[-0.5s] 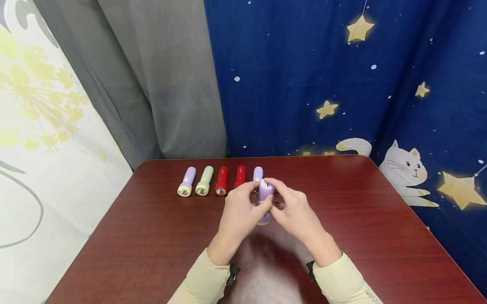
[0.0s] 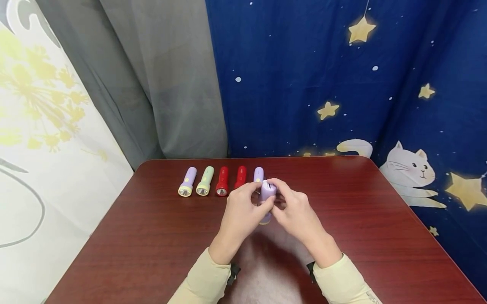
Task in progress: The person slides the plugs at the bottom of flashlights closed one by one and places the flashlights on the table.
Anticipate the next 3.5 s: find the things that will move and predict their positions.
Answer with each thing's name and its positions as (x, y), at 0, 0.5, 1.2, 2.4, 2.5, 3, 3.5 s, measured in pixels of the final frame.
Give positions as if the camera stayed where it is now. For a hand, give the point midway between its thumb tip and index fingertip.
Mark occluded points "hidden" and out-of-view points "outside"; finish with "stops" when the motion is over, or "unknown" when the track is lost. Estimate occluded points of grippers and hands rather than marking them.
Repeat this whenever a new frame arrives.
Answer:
purple flashlight with yellow rim: (267, 201) (269, 200) (271, 202) (272, 195) (271, 192) (276, 173) (280, 182)
left hand: (265, 193) (268, 194) (269, 197) (266, 187) (265, 184) (270, 167) (277, 181)
right hand: (263, 194) (267, 196) (268, 186) (278, 184) (280, 186) (281, 199) (287, 195)

